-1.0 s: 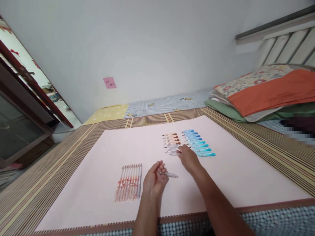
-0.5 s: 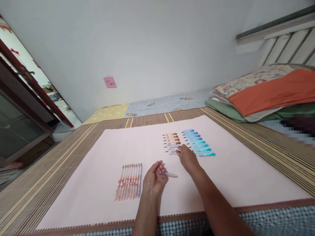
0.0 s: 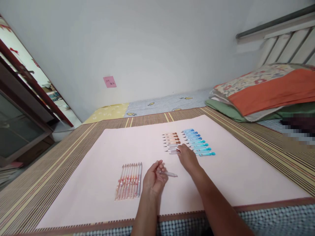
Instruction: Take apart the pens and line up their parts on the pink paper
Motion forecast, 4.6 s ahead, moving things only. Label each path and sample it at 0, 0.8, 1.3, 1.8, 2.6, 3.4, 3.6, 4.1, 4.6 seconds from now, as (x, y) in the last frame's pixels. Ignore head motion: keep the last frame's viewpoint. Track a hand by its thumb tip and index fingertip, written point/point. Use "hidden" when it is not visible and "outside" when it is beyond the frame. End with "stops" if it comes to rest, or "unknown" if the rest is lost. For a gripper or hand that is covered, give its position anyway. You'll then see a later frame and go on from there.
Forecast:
clear pen rear barrel: (169, 174) (169, 174) (169, 174) (169, 174) (170, 174) (166, 171) (166, 170) (168, 163) (168, 162)
white pen refill: (178, 149) (181, 153) (177, 156) (175, 154) (174, 155) stops
right hand: (179, 151)/(177, 152) (181, 141)/(177, 147) (182, 156)/(179, 156) (182, 154)/(180, 155) (182, 152)/(181, 156) (168, 171)/(168, 168) (167, 173)/(167, 171) (171, 165)/(169, 164) (172, 163)/(171, 164)

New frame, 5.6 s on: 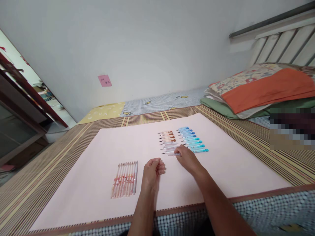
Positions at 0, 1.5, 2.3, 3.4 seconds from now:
right hand: (179, 155)/(175, 155) (178, 153)/(174, 153) (177, 153)/(176, 152) (180, 144)/(179, 146)

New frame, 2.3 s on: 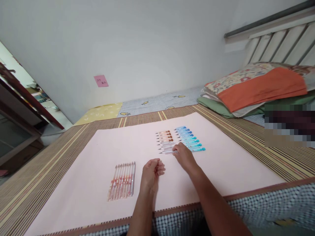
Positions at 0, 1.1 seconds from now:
right hand: (175, 152)/(173, 152) (177, 144)/(176, 146)

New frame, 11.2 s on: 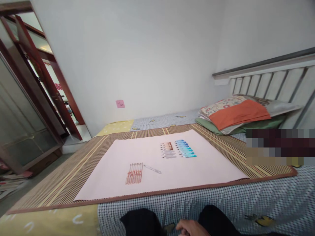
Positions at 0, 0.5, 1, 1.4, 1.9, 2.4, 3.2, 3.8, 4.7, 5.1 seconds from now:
translucent gray pen body: (153, 169) (153, 169) (158, 166) (160, 160) (166, 156) stops

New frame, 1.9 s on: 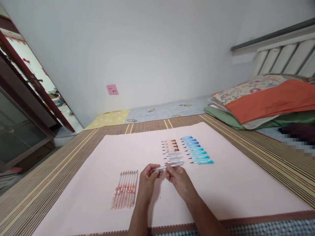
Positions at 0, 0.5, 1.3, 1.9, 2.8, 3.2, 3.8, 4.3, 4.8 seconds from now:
translucent gray pen body: (170, 166) (172, 166) (171, 166) (172, 167) (172, 167) (171, 167) (178, 166) (167, 173) (156, 185)
white pen refill: hidden hidden hidden hidden hidden hidden (161, 164) (156, 160) (155, 160)
clear pen front section: hidden hidden hidden hidden hidden hidden (156, 167) (150, 163) (150, 163)
left hand: (161, 169)/(159, 167) (159, 163)/(162, 175) (163, 169)/(161, 165) (160, 167)/(158, 171) (160, 167)/(158, 167) (157, 165)/(156, 172) (153, 164)/(154, 169) (148, 163)/(150, 166) (147, 162)/(148, 171)
right hand: (167, 165)/(167, 169) (167, 165)/(166, 168) (169, 164)/(167, 167) (170, 164)/(166, 166) (169, 166)/(167, 166) (171, 164)/(167, 165) (173, 164)/(172, 163) (162, 170)/(163, 172) (152, 185)/(156, 188)

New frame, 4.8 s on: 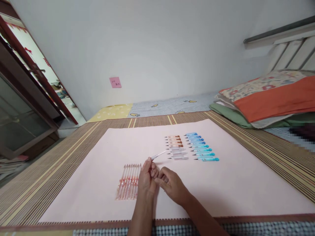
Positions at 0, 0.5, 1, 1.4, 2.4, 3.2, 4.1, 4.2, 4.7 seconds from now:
translucent gray pen body: (160, 179) (167, 186) (167, 185) (165, 183) (167, 187) stops
white pen refill: (159, 154) (175, 159) (179, 158) (187, 154) (173, 159) (181, 157) stops
clear pen front section: (154, 157) (168, 161) (166, 160) (164, 159) (168, 164) (178, 162) stops
left hand: (151, 156)/(152, 165) (164, 162)/(163, 159) (163, 162)/(161, 160) (160, 161)/(159, 159) (165, 164)/(163, 161) (166, 165)/(165, 162) (163, 164)/(163, 163) stops
right hand: (155, 179)/(159, 181) (176, 157)/(174, 157) (182, 156)/(181, 156) (189, 154)/(189, 154) (176, 164)/(171, 163) (183, 161)/(180, 161) stops

